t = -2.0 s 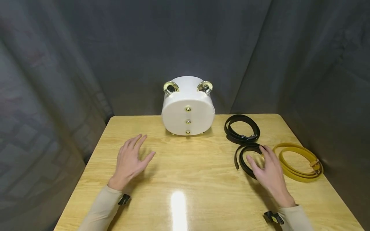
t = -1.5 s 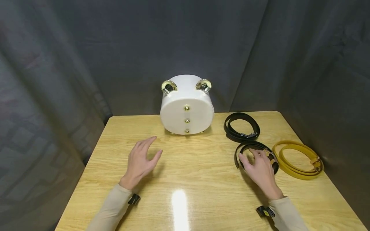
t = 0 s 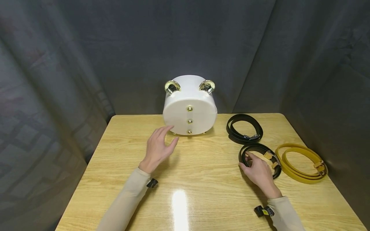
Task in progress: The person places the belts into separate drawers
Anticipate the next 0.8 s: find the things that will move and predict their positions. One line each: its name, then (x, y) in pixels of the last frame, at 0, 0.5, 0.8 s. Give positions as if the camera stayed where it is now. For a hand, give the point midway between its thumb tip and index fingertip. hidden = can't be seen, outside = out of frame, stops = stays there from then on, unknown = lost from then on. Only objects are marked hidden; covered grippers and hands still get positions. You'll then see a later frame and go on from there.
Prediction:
left hand: (177, 132) (183, 126) (185, 121)

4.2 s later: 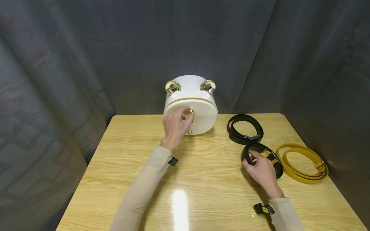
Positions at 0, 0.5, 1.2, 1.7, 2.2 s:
white drawer with gold knob: (191, 108) (191, 110) (191, 112) (191, 114) (192, 117)
left hand: (194, 111) (195, 113) (195, 117) (195, 120) (196, 125)

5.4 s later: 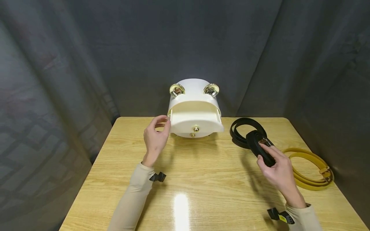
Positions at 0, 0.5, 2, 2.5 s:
black belt with gold buckle: (261, 148) (258, 145) (253, 139) (250, 137)
right hand: (264, 152) (262, 150) (256, 143) (253, 142)

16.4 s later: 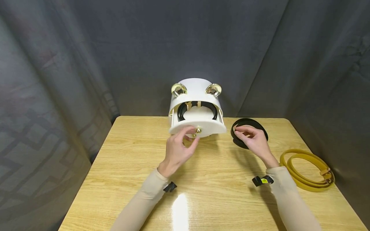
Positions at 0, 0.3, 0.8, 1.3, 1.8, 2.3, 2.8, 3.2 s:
left hand: (200, 134) (201, 134) (200, 132) (201, 131) (201, 129) (200, 126) (200, 124) (200, 122)
right hand: (239, 132) (243, 134) (248, 138) (251, 140) (252, 141) stops

